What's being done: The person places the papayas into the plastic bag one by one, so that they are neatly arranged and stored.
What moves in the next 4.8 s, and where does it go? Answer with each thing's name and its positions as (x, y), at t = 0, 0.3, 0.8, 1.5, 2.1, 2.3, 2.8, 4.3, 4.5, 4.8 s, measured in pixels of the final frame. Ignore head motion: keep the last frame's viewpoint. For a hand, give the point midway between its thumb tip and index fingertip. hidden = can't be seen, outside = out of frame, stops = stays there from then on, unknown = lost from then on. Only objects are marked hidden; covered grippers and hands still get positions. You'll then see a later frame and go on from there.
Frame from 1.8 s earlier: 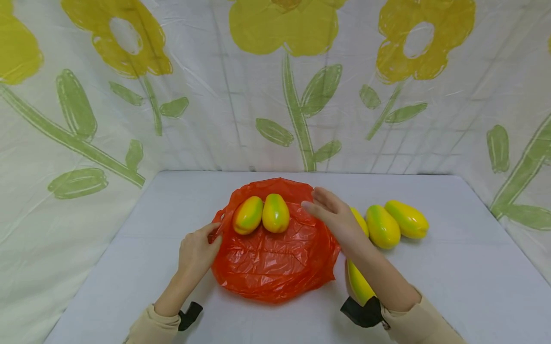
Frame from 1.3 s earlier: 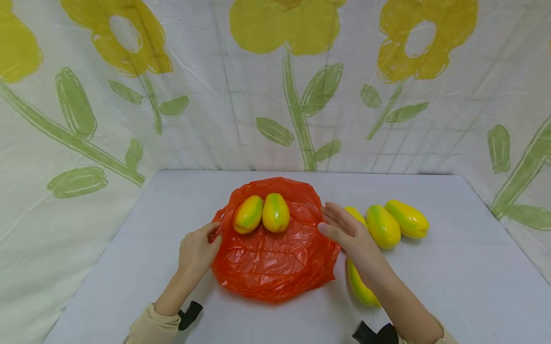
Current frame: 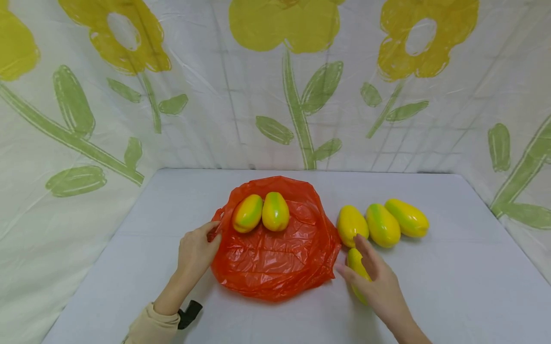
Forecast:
yellow-green papaya: (362, 275) (362, 275) (362, 275) (362, 275) (361, 277) (362, 274) (359, 270) (329, 247) (321, 243) (313, 239)
right hand: (345, 248) (356, 248) (361, 253) (356, 259) (354, 261) (355, 259) (352, 255) (322, 231) (313, 227) (304, 224)

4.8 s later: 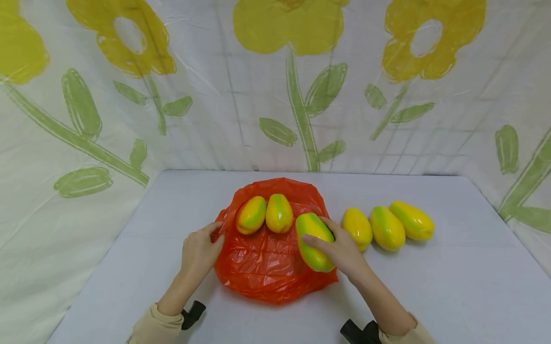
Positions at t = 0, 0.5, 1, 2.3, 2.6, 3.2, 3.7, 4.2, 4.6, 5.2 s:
yellow-green papaya: (316, 242) (315, 237) (312, 232) (307, 209) stops
right hand: (308, 227) (307, 223) (304, 217) (303, 195) (301, 199) (298, 196) (299, 197) (298, 197) (302, 195) (305, 191)

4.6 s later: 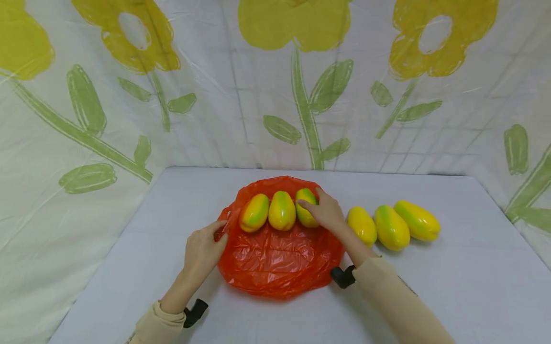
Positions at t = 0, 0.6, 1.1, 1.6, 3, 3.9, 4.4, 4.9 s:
right hand: (305, 194) (309, 189) (317, 199) (339, 210) (419, 203) (416, 204) (416, 208) (418, 212)

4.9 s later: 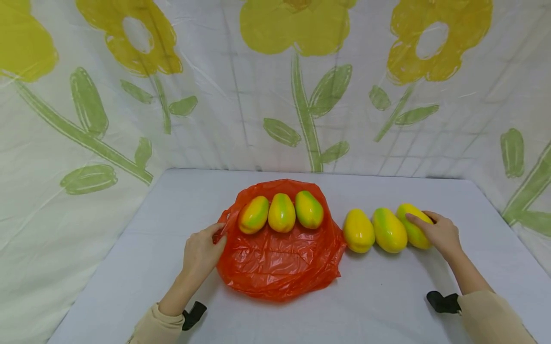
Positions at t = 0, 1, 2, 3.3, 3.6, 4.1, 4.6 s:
yellow-green papaya: (417, 226) (416, 210) (346, 219) (290, 246) (284, 249) (276, 253) (270, 256)
right hand: (416, 215) (417, 196) (343, 204) (283, 231) (278, 234) (271, 238) (263, 241)

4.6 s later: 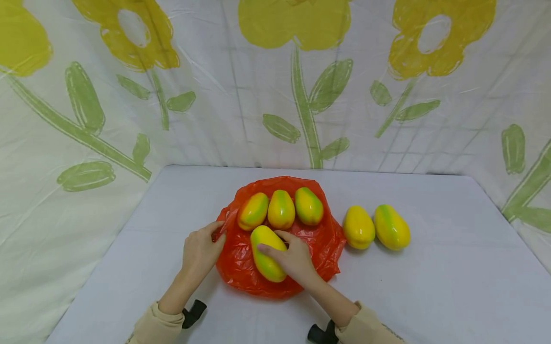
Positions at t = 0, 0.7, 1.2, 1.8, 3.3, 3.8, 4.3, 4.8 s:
yellow-green papaya: (269, 253) (257, 251) (246, 255) (242, 251) stops
right hand: (262, 239) (252, 237) (238, 241) (236, 236) (245, 237) (256, 234) (276, 226) (304, 219)

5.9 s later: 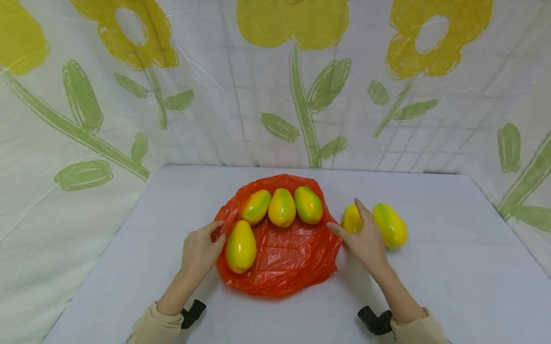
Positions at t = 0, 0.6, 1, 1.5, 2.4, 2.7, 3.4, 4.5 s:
right hand: (341, 211) (365, 208) (373, 210) (391, 206) (387, 210) (387, 211) (388, 211) (387, 201)

